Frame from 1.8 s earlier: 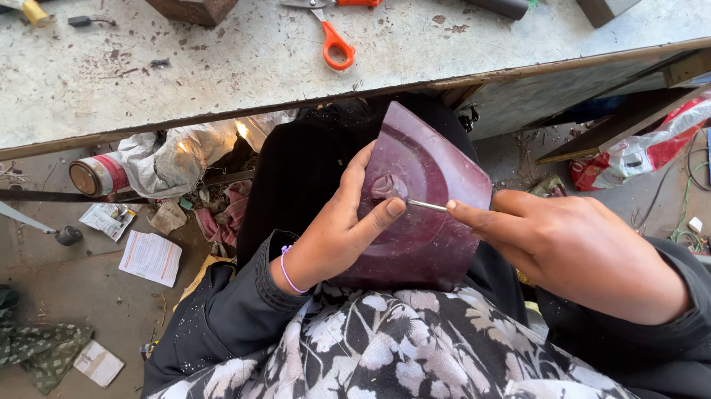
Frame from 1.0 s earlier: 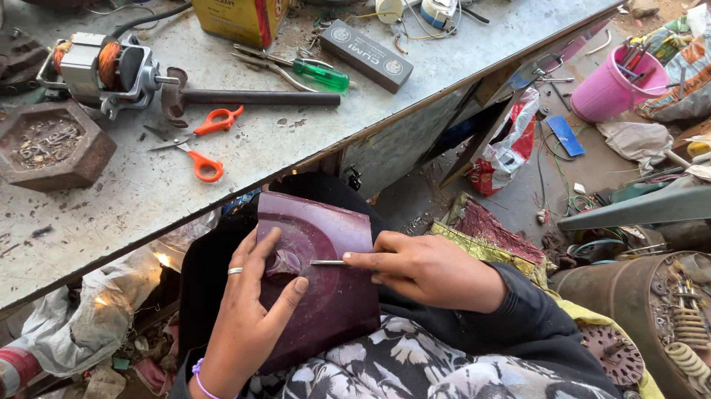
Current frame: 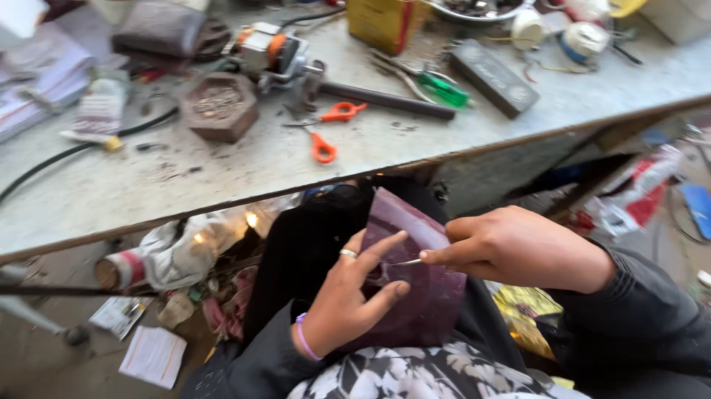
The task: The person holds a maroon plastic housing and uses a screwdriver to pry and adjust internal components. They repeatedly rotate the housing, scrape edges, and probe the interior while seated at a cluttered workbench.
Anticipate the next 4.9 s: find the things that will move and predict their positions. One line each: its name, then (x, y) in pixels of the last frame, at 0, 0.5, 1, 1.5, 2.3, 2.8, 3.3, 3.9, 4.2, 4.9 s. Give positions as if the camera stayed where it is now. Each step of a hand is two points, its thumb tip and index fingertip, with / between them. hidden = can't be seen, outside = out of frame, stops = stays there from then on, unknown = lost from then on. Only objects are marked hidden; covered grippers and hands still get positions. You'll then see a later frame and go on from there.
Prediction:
maroon plastic housing: (413, 272) (405, 265) (400, 276) (402, 279) (402, 273) (404, 269) (403, 266) (399, 259) stops
green screwdriver with yellow collar: (424, 260) (423, 261) (441, 265) (436, 244) (429, 223) (448, 231) (449, 261) (435, 278) stops
left hand: (403, 289)/(397, 235) (403, 284)/(396, 237) (384, 285)/(388, 247) (380, 291)/(383, 256) (392, 278)/(372, 253) (386, 266)/(377, 225) (390, 272)/(379, 223) (387, 260)/(378, 223) (388, 267)/(371, 234) (387, 259)/(372, 240)
right hand: (458, 271)/(422, 259) (440, 285)/(419, 259) (463, 288)/(435, 253) (443, 262)/(434, 236) (432, 239)/(429, 220) (455, 250)/(444, 225) (463, 284)/(444, 251) (461, 303)/(433, 274) (460, 300)/(431, 273) (455, 301)/(425, 271)

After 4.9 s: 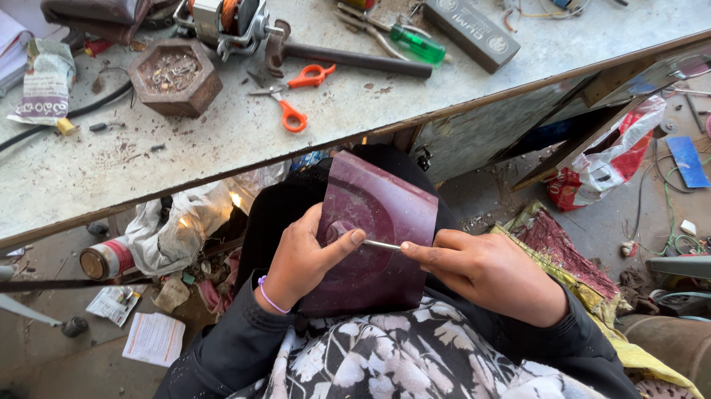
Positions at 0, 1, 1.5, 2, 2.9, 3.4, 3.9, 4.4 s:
maroon plastic housing: (373, 234) (373, 221) (395, 211) (395, 230) (385, 230) (387, 238) (374, 227) (380, 221)
green screwdriver with yellow collar: (407, 249) (398, 243) (350, 282) (424, 261) (448, 228) (460, 239) (417, 228) (431, 232)
left hand: (363, 234)/(348, 215) (353, 223)/(344, 196) (344, 214)/(363, 229) (355, 222)/(376, 225) (361, 252)/(355, 189) (364, 270)/(372, 207) (357, 246)/(343, 195) (357, 258)/(352, 202)
right hand: (433, 273)/(401, 245) (416, 272)/(392, 242) (389, 292)/(351, 279) (448, 276)/(418, 247) (460, 247)/(449, 212) (469, 264)/(454, 222) (435, 247)/(410, 216) (465, 255)/(420, 223)

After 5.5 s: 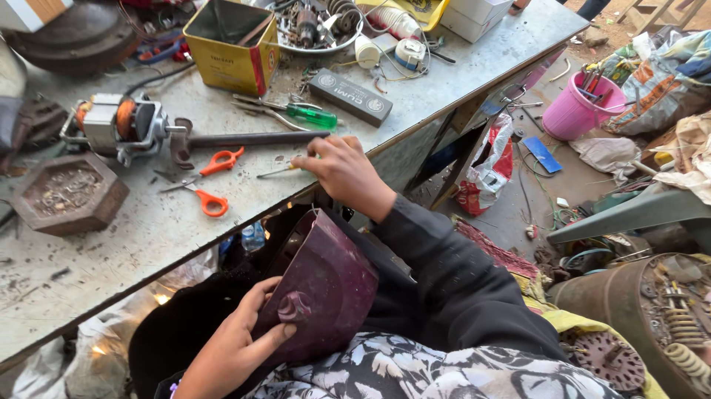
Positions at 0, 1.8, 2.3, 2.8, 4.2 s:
maroon plastic housing: (317, 288) (30, 237) (30, 253) (52, 253) (38, 194)
green screwdriver with yellow collar: (295, 167) (317, 158) stops
claw hammer with dark handle: (239, 140) (239, 140) (241, 142) (261, 135) (355, 98)
right hand: (316, 171)/(294, 162) (114, 230)/(109, 196) (260, 154)/(255, 127) (269, 139)/(257, 122) (374, 124)/(366, 109)

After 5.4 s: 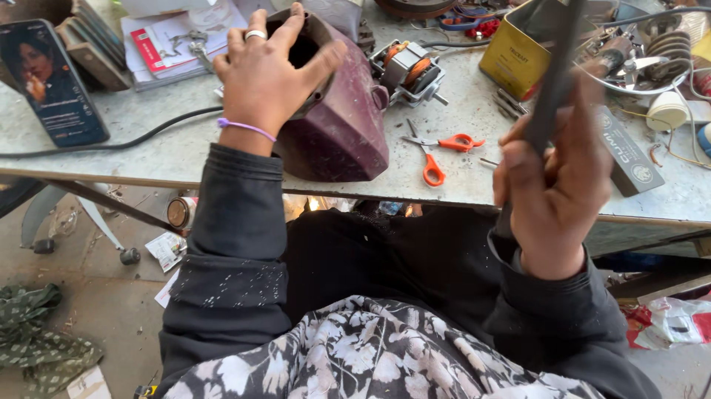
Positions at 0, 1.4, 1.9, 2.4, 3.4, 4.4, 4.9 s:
maroon plastic housing: (328, 105) (337, 104) (329, 106) (320, 108) (308, 99) (307, 140) (375, 152)
green screwdriver with yellow collar: (493, 164) (493, 164) (493, 164) (493, 164) (493, 164) (519, 178) (486, 209)
claw hammer with dark handle: (555, 78) (506, 132) (509, 149) (510, 147) (406, 149) (509, 127) (509, 127)
left hand: (339, 58)/(296, 10) (342, 53)/(320, 36) unknown
right hand: (509, 156)/(521, 127) (508, 187)/(540, 143) (522, 186)/(534, 158) (515, 182)/(536, 154) (448, 203)/(457, 161) (530, 184)/(525, 170) (507, 222)/(502, 199)

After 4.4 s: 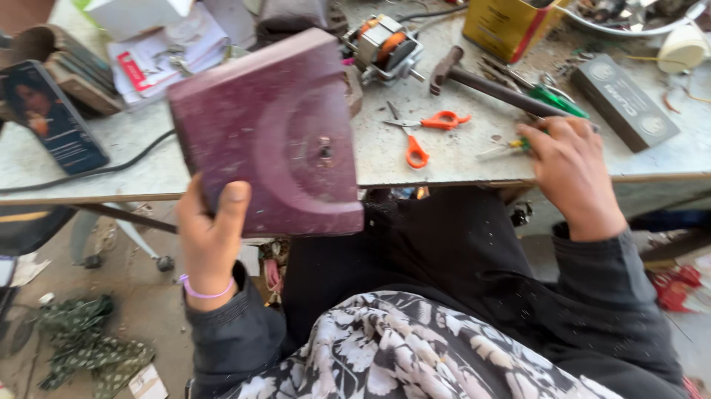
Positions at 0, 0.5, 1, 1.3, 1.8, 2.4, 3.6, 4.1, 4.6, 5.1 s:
maroon plastic housing: (272, 139) (337, 142) (345, 147) (345, 143) (351, 140) (342, 133) (332, 137) (327, 130) (335, 144) (347, 137)
green screwdriver with yellow collar: (522, 144) (489, 184) (441, 212) (436, 212) (434, 211) (436, 206) (437, 207) (421, 192) (436, 209) (438, 207)
left hand: (240, 184)/(239, 171) (370, 188)/(338, 156) (385, 194)/(356, 163) (387, 193)/(354, 159) (387, 182)/(313, 86) (372, 184)/(315, 78) (271, 105)/(293, 57) (266, 100)/(290, 62) (301, 86)/(317, 61) (314, 74)/(335, 52)
right hand: (530, 150)/(523, 135) (503, 195)/(497, 170) (454, 217)/(433, 201) (451, 217)/(429, 203) (453, 212)/(428, 205) (441, 213)/(418, 193) (447, 214)/(423, 196) (438, 217)/(416, 179) (448, 219)/(426, 199) (441, 219)/(428, 192)

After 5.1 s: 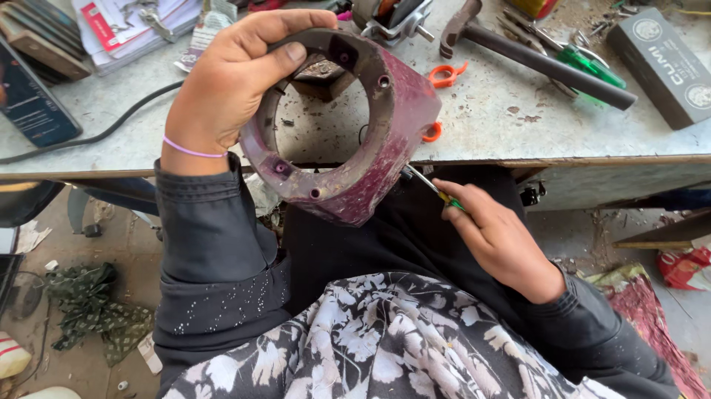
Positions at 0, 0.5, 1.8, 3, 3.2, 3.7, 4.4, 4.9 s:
maroon plastic housing: (344, 124) (343, 130) (344, 131) (348, 136) (343, 136) (328, 114) (330, 109) (327, 106)
green screwdriver with yellow collar: (448, 199) (449, 197) (448, 203) (463, 196) (464, 193) (421, 107) (420, 98) (429, 96)
left hand: (304, 49)/(329, 21) (305, 50)/(327, 27) (304, 52)/(323, 27) (301, 57)/(318, 30) (294, 61)/(310, 29) (248, 48)/(251, 10) (260, 45)/(259, 6) (254, 40)/(258, 3)
right hand: (451, 213)/(437, 182) (444, 207)/(450, 187) (459, 212)/(443, 198) (455, 204)/(462, 189) (440, 195)/(449, 183) (398, 114)/(415, 109) (408, 106)/(419, 100) (404, 107)/(413, 104)

